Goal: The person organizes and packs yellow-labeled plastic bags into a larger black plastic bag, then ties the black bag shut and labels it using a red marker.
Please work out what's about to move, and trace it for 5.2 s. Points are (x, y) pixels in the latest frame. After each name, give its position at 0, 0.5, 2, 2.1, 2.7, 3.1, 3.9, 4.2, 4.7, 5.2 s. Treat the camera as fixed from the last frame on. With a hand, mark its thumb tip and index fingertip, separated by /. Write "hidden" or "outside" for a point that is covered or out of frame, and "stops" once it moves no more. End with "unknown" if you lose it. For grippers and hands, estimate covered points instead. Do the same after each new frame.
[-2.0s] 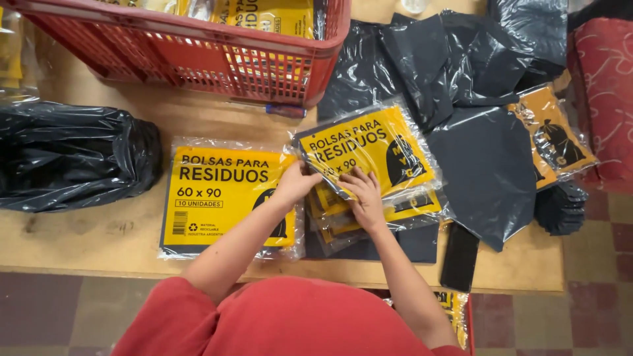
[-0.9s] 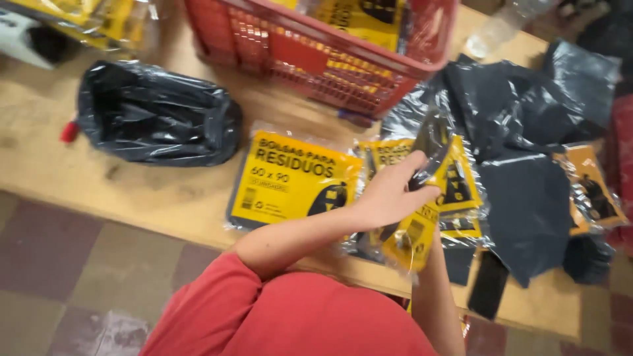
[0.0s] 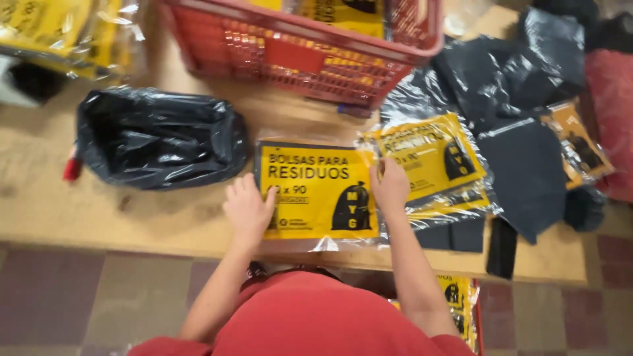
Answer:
yellow 60x90 bag pack: (430, 158) (449, 156) (327, 186) (322, 188) (290, 185) (290, 185) (290, 185) (290, 185) hidden hidden
yellow 60x90 bag pack: hidden hidden (442, 177) (442, 177) (442, 176) (458, 170) (404, 165) (349, 181) (303, 187) (303, 189)
left hand: (274, 191)/(251, 179) (391, 206)/(389, 198) (282, 183)/(273, 176) (275, 184)/(264, 180) (379, 185)/(370, 174) (426, 189)/(403, 178) (367, 154)/(362, 138) (296, 195)/(296, 191) (267, 191)/(257, 197) (270, 198)/(264, 190)
right hand: (370, 168)/(380, 163) (410, 181)/(414, 181) (387, 180)/(383, 171) (372, 174)/(372, 173) (396, 201)/(401, 199) (404, 207)/(411, 193) (458, 172)/(453, 173) (407, 159)/(403, 155) (349, 183)/(363, 179) (346, 189)/(364, 179)

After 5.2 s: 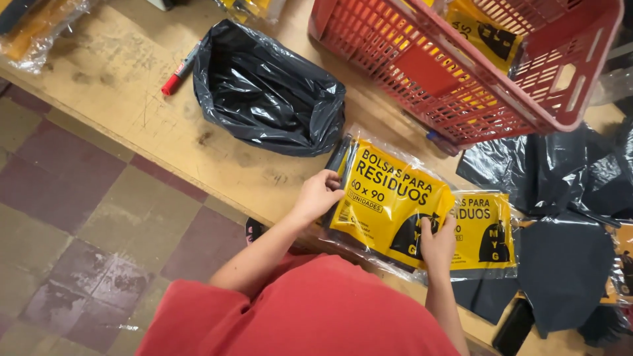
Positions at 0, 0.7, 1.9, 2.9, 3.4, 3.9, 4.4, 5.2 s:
stack of yellow 60x90 bag packs: (386, 208) (385, 208) (387, 208) (387, 208) (386, 208) (386, 207) (386, 208) (366, 211)
left hand: (345, 194)/(341, 183) (344, 189)/(339, 175) (351, 189)/(349, 174) (357, 192)/(343, 175) (354, 190)/(343, 178) (351, 189)/(338, 172) (351, 187)/(338, 175) (343, 208)/(319, 183)
right hand: (422, 218)/(441, 216) (416, 221)/(432, 220) (404, 224)/(435, 222) (408, 227)/(428, 218) (407, 227)/(427, 216) (406, 226)/(429, 218) (404, 225)/(425, 215) (388, 226)/(397, 220)

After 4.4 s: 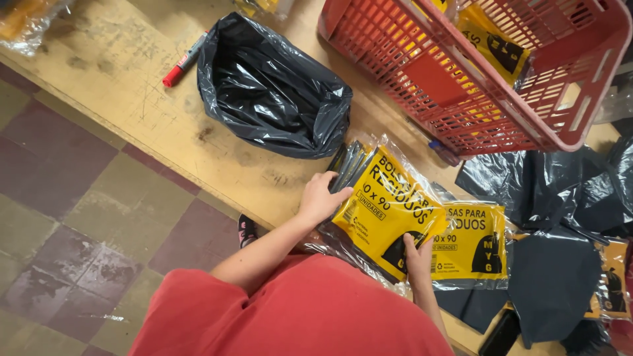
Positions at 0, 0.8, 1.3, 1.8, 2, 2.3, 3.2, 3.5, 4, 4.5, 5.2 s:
stack of yellow 60x90 bag packs: (385, 214) (365, 216) (344, 223) (340, 225) (332, 238) (322, 249) (248, 65) (252, 94) (246, 135) (277, 150) (317, 143)
large black plastic bag: (274, 87) (274, 87) (274, 87) (274, 87) (274, 87) (274, 87) (274, 87) (116, 60) (163, 143) (175, 97) (218, 81)
left hand: (352, 191)/(338, 178) (343, 213)/(318, 185) (304, 234)/(296, 185) (311, 226)/(296, 204) (299, 242)/(296, 226) (282, 258)/(273, 241) (215, 49)/(194, 43) (140, 139)/(138, 132) (191, 75)/(192, 79) (265, 58)/(279, 58) (261, 150)/(254, 140)
right hand: (402, 232)/(423, 223) (386, 232)/(395, 226) (369, 189)/(393, 169) (376, 224)/(388, 227) (365, 248)/(361, 238) (349, 266)/(347, 246) (266, 87)/(275, 95) (270, 109)/(281, 112) (257, 156)/(273, 150) (269, 155)/(280, 160) (276, 144)/(286, 150)

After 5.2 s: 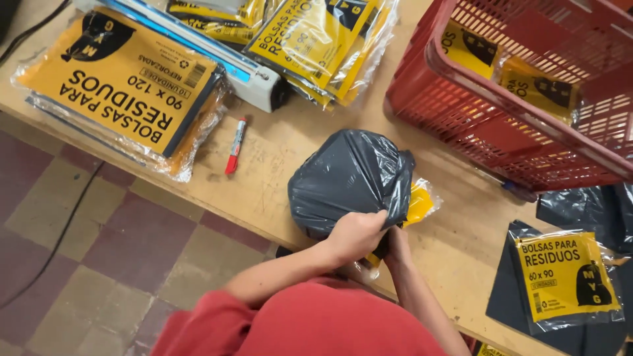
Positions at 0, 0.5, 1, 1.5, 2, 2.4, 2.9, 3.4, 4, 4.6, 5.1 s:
stack of yellow 60x90 bag packs: (410, 206) (378, 191) (368, 192) (356, 196) (356, 196) (331, 170) (328, 170) (370, 168) stops
large black plastic bag: (348, 183) (323, 169) (323, 191) (329, 195) (347, 175) (343, 182) (349, 158) (329, 152) (323, 173) stops
bundle of yellow 60x90 bag packs: (470, 49) (470, 49) (470, 49) (470, 49) (470, 49) (470, 49) (470, 49) (470, 49) (470, 49) (470, 49) (465, 69)
left hand: (384, 229)/(377, 222) (309, 237)/(308, 229) (366, 260)/(364, 261) (335, 258)/(338, 251) (366, 248)/(355, 253) (371, 168)/(370, 159) (373, 170)/(374, 154) (368, 158)/(372, 147) (481, 242)/(471, 244) (596, 133)/(563, 126) (597, 122)/(561, 124)
right hand: (374, 213)/(379, 215) (373, 189)/(378, 190) (361, 189)/(368, 187) (379, 193)/(377, 176) (386, 121)/(406, 135) (398, 123)/(404, 142) (428, 53)/(431, 72) (460, 116)/(445, 96) (605, 148)/(610, 137) (482, 49)/(486, 53) (497, 41)/(493, 38)

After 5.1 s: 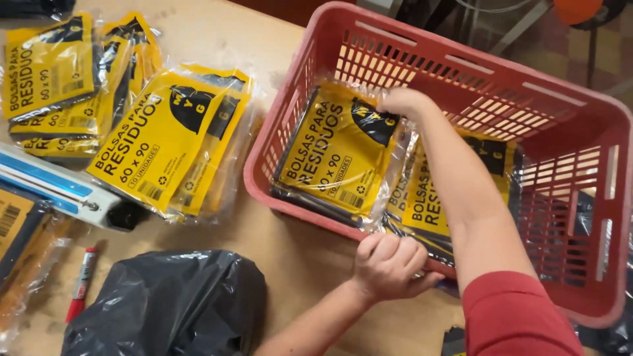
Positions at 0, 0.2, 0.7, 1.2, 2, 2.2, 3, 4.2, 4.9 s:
bundle of yellow 60x90 bag packs: (341, 150) (339, 151) (393, 154) outside outside outside outside stops
yellow 60x90 bag pack: hidden hidden hidden hidden (495, 339) (508, 345) (453, 336) (319, 313) (319, 313)
left hand: (441, 274)/(413, 259) (440, 275)/(414, 255) (430, 292)/(420, 251) (445, 355)/(495, 327) outside/(456, 326) outside/(454, 331) outside/(424, 352) outside outside
right hand: (381, 110)/(384, 102) (370, 112)/(374, 109) (416, 121)/(428, 119) outside outside outside outside outside outside

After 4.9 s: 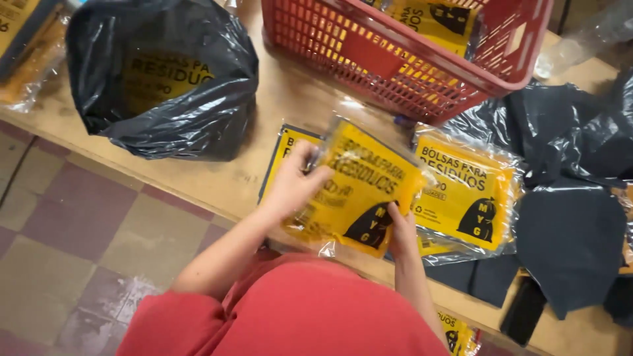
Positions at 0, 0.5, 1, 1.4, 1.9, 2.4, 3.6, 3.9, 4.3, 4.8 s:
yellow 60x90 bag pack: (358, 190) (324, 181) (301, 174) (301, 174) (301, 174) (301, 174) hidden hidden hidden hidden
yellow 60x90 bag pack: (463, 190) (463, 190) (476, 186) (481, 184) (482, 186) (367, 177) (324, 168) (324, 168) (324, 168) hidden
yellow 60x90 bag pack: hidden hidden hidden hidden hidden (458, 190) (472, 178) (473, 177) (449, 187) (328, 165)
left hand: (334, 175)/(325, 158) (315, 158)/(309, 138) (420, 173)/(413, 164) (434, 172)/(432, 164) (450, 171)/(445, 164) (332, 172)/(331, 147) (423, 165)/(403, 160) (434, 163)/(421, 157) (459, 186)/(449, 171) (281, 157)/(269, 155)
right hand: (388, 198)/(389, 195) (387, 199)/(409, 183) (411, 197)/(441, 178) (427, 199)/(439, 177) (441, 202)/(451, 184) (403, 196)/(406, 188) (416, 194)/(439, 174) (420, 190)/(430, 168) (444, 195)/(437, 192) (378, 168)/(377, 175)

